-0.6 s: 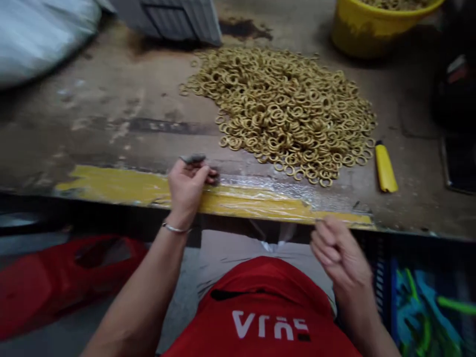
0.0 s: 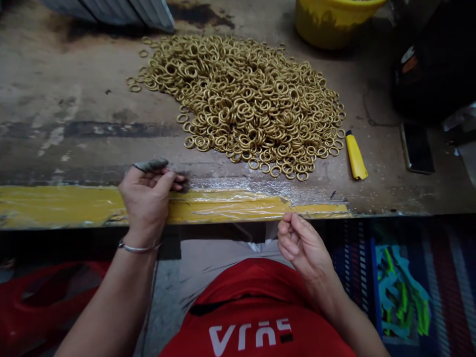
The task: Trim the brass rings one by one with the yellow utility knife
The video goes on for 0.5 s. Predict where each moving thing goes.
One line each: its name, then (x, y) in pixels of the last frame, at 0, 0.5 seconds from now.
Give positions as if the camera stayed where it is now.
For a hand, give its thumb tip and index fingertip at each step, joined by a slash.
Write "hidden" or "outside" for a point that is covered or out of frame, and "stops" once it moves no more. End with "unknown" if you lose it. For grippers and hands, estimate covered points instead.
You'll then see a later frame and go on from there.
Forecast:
left hand: (179, 173)/(169, 168) (214, 200)/(210, 196)
right hand: (293, 215)/(285, 220) (291, 225)/(287, 239)

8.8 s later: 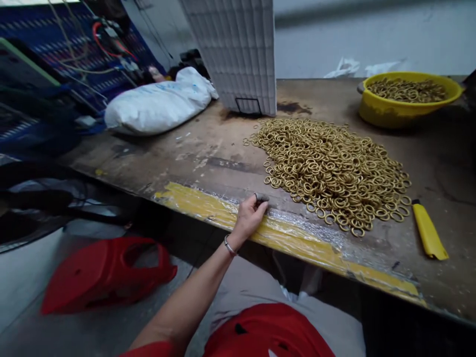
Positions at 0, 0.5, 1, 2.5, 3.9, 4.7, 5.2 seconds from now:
yellow utility knife: (428, 230) (428, 230) (428, 230) (314, 215) (318, 245) (308, 266) (301, 236)
brass ring: hidden hidden hidden (291, 221) (298, 253) (294, 248) (284, 243)
left hand: (266, 203)/(264, 208) (268, 203)/(267, 207) (269, 203)/(269, 202) (292, 215)/(281, 213) (298, 259)/(299, 261) (296, 257)/(293, 262) (284, 256)/(280, 266)

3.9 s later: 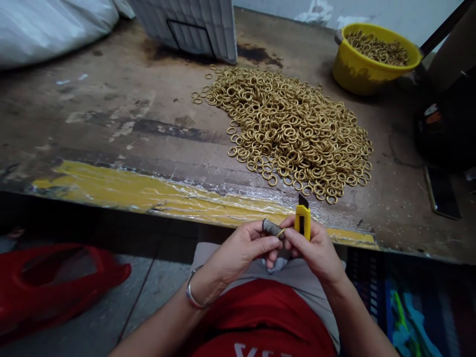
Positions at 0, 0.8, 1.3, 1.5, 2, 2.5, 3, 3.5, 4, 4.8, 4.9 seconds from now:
yellow utility knife: (303, 221) (291, 243) (280, 213) (276, 184) (287, 185) (292, 209) (282, 233) (284, 230) (284, 229) (294, 178) (307, 183)
brass ring: (281, 233) (276, 228) (264, 225) (265, 234) hidden hidden hidden hidden hidden hidden hidden
brass ring: hidden hidden hidden hidden (263, 195) (263, 217) (266, 219) (269, 215) (271, 213) hidden hidden
left hand: (283, 242)/(282, 241) (280, 238)/(275, 243) (266, 240)/(262, 251) (268, 242)/(264, 249) (255, 212)/(257, 216) (265, 226)/(269, 229) (268, 228)/(265, 232) (273, 223)/(265, 228) (273, 222)/(266, 227) (271, 217)/(273, 228) (274, 215)/(275, 222)
right hand: (284, 229)/(281, 230) (302, 247)/(293, 230) (298, 215)/(291, 214) (280, 190)/(283, 191) (266, 192)/(271, 199) (274, 212)/(274, 216) (293, 236)/(283, 221) (295, 234)/(286, 219) (294, 226)/(287, 219) (297, 186)/(296, 189) (291, 188)/(294, 195)

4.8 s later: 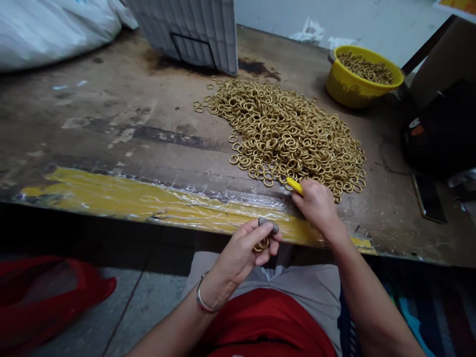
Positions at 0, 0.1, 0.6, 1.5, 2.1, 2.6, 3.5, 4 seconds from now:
yellow utility knife: (295, 185) (307, 190) (304, 222) (302, 195) (314, 227) (306, 237) (322, 207) (334, 221)
brass ring: hidden (288, 195) (285, 219) hidden hidden hidden hidden hidden
left hand: (276, 224)/(277, 234) (279, 222)/(279, 229) (290, 228)/(287, 231) (285, 229)/(282, 232) (294, 232)/(290, 242) (292, 235)/(286, 238) (299, 217)/(287, 229) (314, 220)/(304, 225)
right hand: (297, 193)/(297, 196) (293, 195)/(295, 201) (294, 223)/(291, 227) (306, 200)/(306, 203) (299, 228)/(300, 239) (304, 244)/(301, 223) (316, 207)/(318, 208) (316, 222)/(316, 230)

